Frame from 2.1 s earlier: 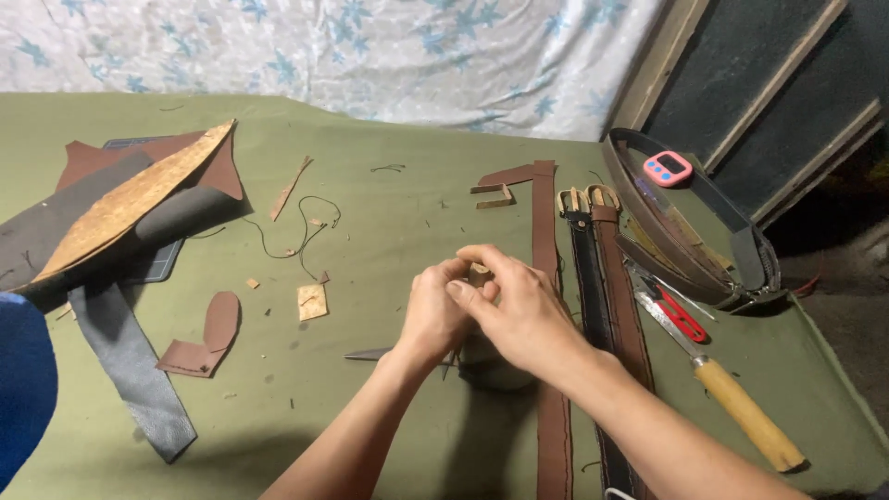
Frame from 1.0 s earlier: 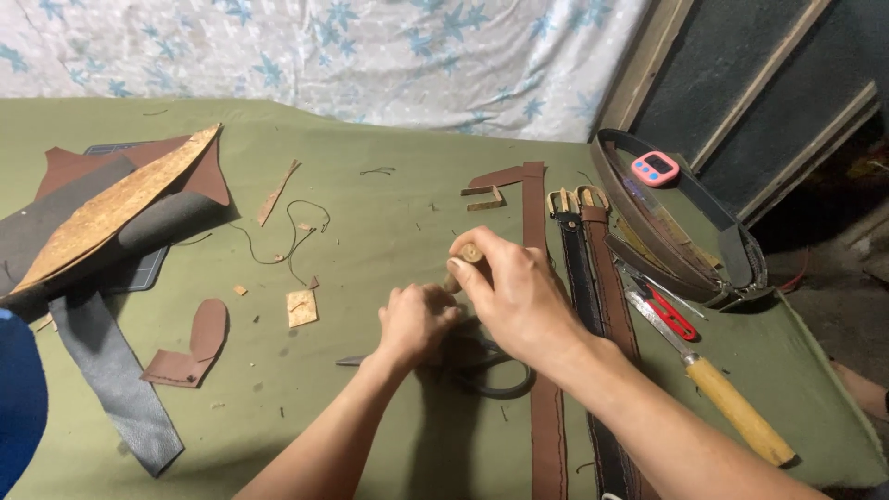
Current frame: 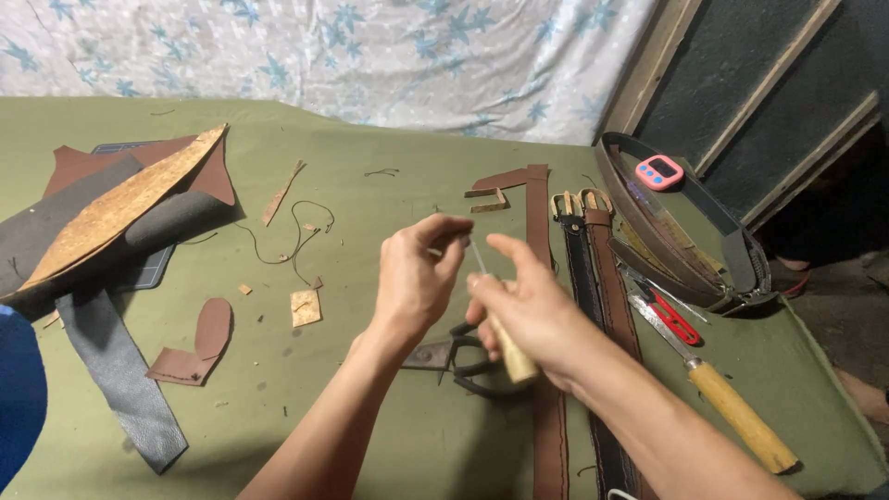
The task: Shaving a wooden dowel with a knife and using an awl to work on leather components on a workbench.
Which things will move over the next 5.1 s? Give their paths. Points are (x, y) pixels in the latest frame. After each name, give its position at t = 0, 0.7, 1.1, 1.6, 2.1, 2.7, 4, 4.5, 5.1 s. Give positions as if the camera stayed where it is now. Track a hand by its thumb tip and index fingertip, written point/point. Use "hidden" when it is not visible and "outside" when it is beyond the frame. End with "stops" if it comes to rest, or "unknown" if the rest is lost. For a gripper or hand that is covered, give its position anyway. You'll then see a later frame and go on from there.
awl with pale wooden handle: (501, 322) (517, 295) (547, 285) (530, 262) (541, 272) (522, 300) (487, 263) (492, 270) (501, 264)
small narrow leather strip: (456, 237) (453, 201) (459, 198) (465, 195) (462, 204) (464, 205) hidden hidden hidden
left hand: (462, 237)/(472, 218) (468, 205)/(467, 210) (478, 201)/(476, 201) (478, 199)/(480, 201) (476, 207)/(477, 214) (468, 193)/(490, 203) (435, 184)/(454, 189) (442, 186)/(460, 196) (444, 192)/(464, 200)
right hand: (473, 280)/(487, 249) (482, 247)/(468, 201) (512, 225)/(482, 199) (506, 260)/(484, 189) (512, 240)/(483, 205) (490, 253)/(492, 190) (497, 241)/(469, 270) (492, 252)/(465, 291) (511, 248)/(483, 263)

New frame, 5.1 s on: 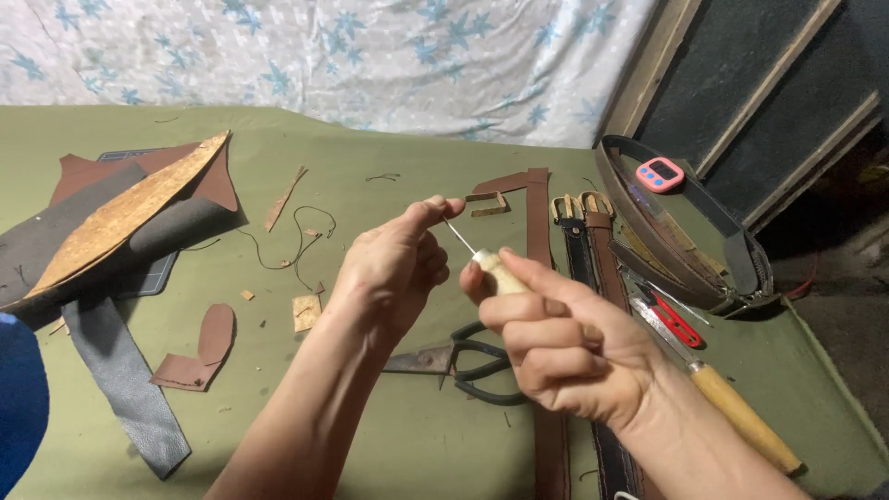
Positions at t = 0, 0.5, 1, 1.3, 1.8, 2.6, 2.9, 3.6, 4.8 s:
awl with pale wooden handle: (497, 272) (501, 275) (504, 269) (503, 267) (517, 239) (528, 245) (504, 264) (520, 253) (514, 284)
small narrow leather strip: hidden hidden hidden hidden (433, 168) (435, 177) (434, 178) (417, 203) hidden
left hand: (440, 200)/(461, 207) (447, 197)/(466, 207) (447, 198)/(466, 207) (438, 175)/(464, 184) (429, 168)/(458, 155) (431, 188)/(453, 169) (431, 182)/(456, 160) (423, 193)/(444, 172) (441, 236)/(456, 222)
right hand: (507, 256)/(478, 272) (511, 258)/(478, 274) (514, 254)/(489, 260) (488, 251)/(469, 288) (527, 218)/(491, 245) (502, 258)/(516, 222) (499, 250)/(464, 277) (497, 269)/(496, 274) (519, 267)/(497, 304)

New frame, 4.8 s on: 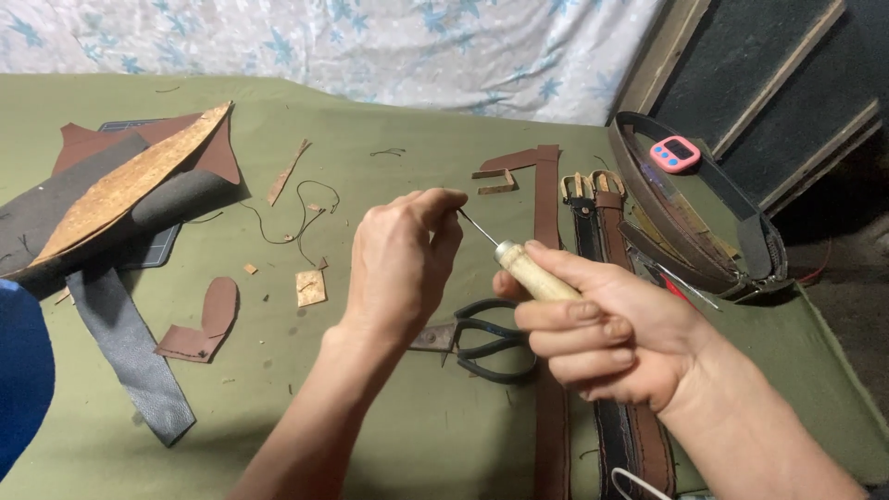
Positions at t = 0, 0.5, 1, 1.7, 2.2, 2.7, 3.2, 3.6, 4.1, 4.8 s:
awl with pale wooden handle: (522, 267) (519, 274) (498, 287) (508, 306) (529, 289) (485, 231) (479, 237) (495, 233) (509, 239) (524, 280)
small narrow leather strip: hidden hidden hidden hidden hidden (412, 262) (437, 246) (456, 250) (465, 244) (449, 285)
left hand: (447, 215)/(463, 200) (453, 237)/(465, 227) (444, 236)/(453, 229) (449, 237)/(459, 242) (384, 248)/(405, 245) (368, 206)/(473, 216) (390, 198)/(471, 208) (449, 225)/(460, 224) (458, 232)/(462, 225) (441, 286)/(445, 277)
right hand: (528, 249)/(504, 287) (508, 278)/(534, 307) (498, 288)/(486, 324) (506, 281)/(481, 329) (524, 305)/(524, 309) (475, 258)/(460, 246) (458, 262)/(462, 257) (471, 254)/(477, 247) (459, 254)/(473, 254) (519, 297)/(528, 272)

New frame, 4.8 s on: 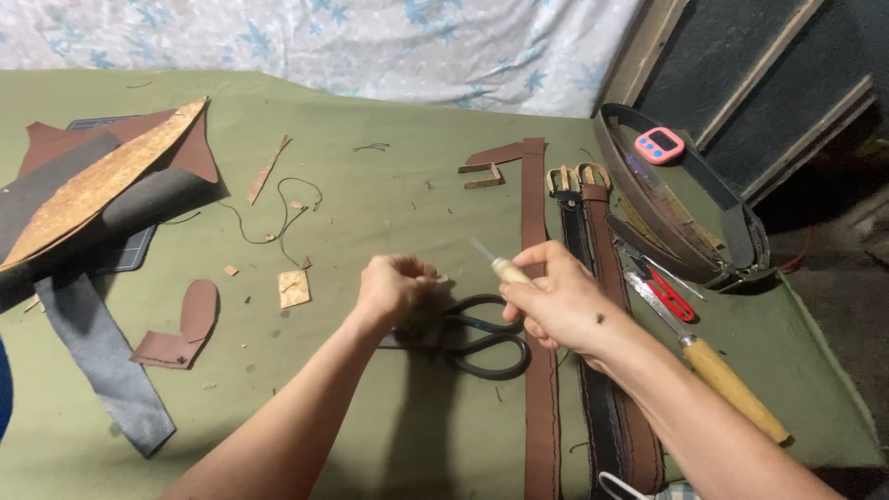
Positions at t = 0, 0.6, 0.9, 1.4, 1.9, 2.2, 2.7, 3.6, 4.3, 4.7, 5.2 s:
awl with pale wooden handle: (511, 275) (481, 269) (478, 263) (474, 267) (471, 266) (470, 264) (447, 258) (455, 255) (448, 260) (444, 261) (437, 257)
left hand: (428, 283)/(433, 273) (418, 293)/(420, 284) (415, 293)/(418, 286) (414, 291)/(417, 284) (412, 292)/(418, 286) (412, 292)/(417, 285) (416, 292)/(416, 279) (434, 291)/(436, 284) (433, 290)/(434, 283) (428, 290)/(431, 274) (451, 246)/(435, 230)
right hand: (506, 293)/(515, 267) (477, 273)/(473, 267) (471, 270)/(467, 266) (469, 273)/(464, 270) (469, 271)/(462, 271) (468, 271)/(464, 272) (444, 236)/(447, 265) (450, 238)/(458, 251) (436, 241)/(454, 254) (434, 228)/(447, 255) (407, 193)/(436, 188)

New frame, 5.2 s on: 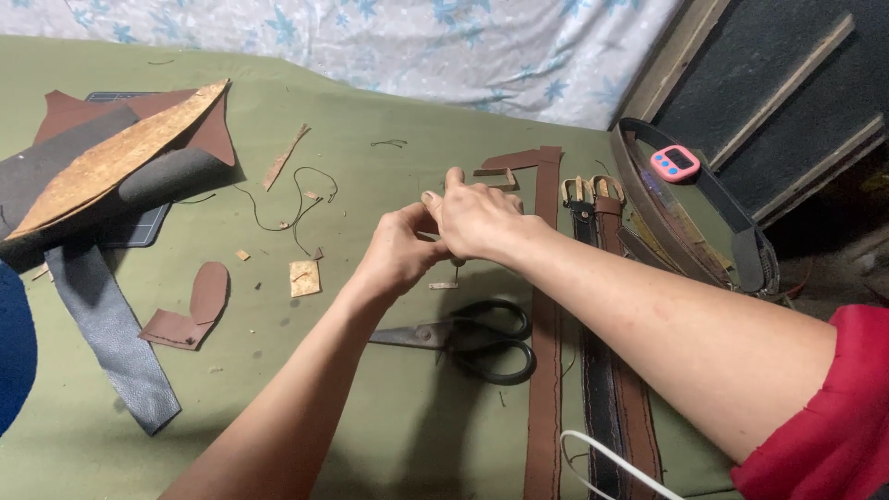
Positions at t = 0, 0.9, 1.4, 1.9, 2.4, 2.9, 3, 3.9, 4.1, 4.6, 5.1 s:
awl with pale wooden handle: (456, 256) (468, 234) (462, 231) (469, 230) (471, 231) (469, 227) (468, 227) (477, 233) (475, 232) stops
knife with yellow wooden handle: (712, 371) (712, 371) (712, 371) (713, 368) (568, 285) (546, 253) (546, 268) (570, 222) (822, 81) (775, 60) (552, 275)
left hand: (470, 246)/(455, 229) (476, 252)/(471, 240) (467, 250)/(464, 251) (472, 248)/(471, 250) (474, 249)/(475, 250) (473, 246)/(464, 252) (473, 246)/(473, 243) (476, 253)/(472, 256) stops
right hand: (433, 190)/(459, 187) (577, 343)/(586, 333) (623, 339)/(625, 335) (715, 400)/(725, 383) (556, 327)/(565, 289) (532, 292)/(535, 263) (535, 301)/(538, 293) (553, 259)/(566, 249) (712, 140)/(724, 112) (689, 71)/(700, 77) (544, 309)/(569, 320)

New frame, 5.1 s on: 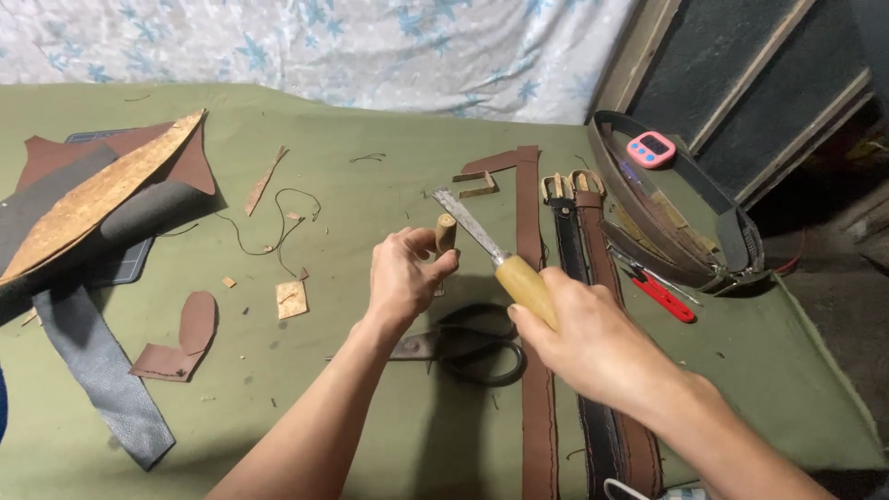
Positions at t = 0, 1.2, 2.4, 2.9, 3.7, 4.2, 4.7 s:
awl with pale wooden handle: (444, 237) (440, 234) (435, 239) (440, 239) (436, 239) (370, 206) (375, 214)
small narrow leather strip: (438, 293) (438, 293) (438, 293) (438, 293) (442, 261) (445, 238) (436, 193)
knife with yellow wooden handle: (517, 276) (502, 276) outside (546, 204) (681, 153) (694, 322) (661, 343)
left hand: (452, 259)/(445, 260) (445, 257)/(431, 269) (444, 256)/(435, 265) (450, 257)/(439, 266) (445, 259)/(431, 271) (374, 196)/(381, 209) (361, 206)/(373, 216)
right hand: (517, 310)/(544, 318) (500, 305)/(527, 305) (559, 173)/(557, 207) (581, 248)/(540, 213) (634, 212)/(633, 207) (691, 355)/(703, 338) (612, 269)/(608, 249)

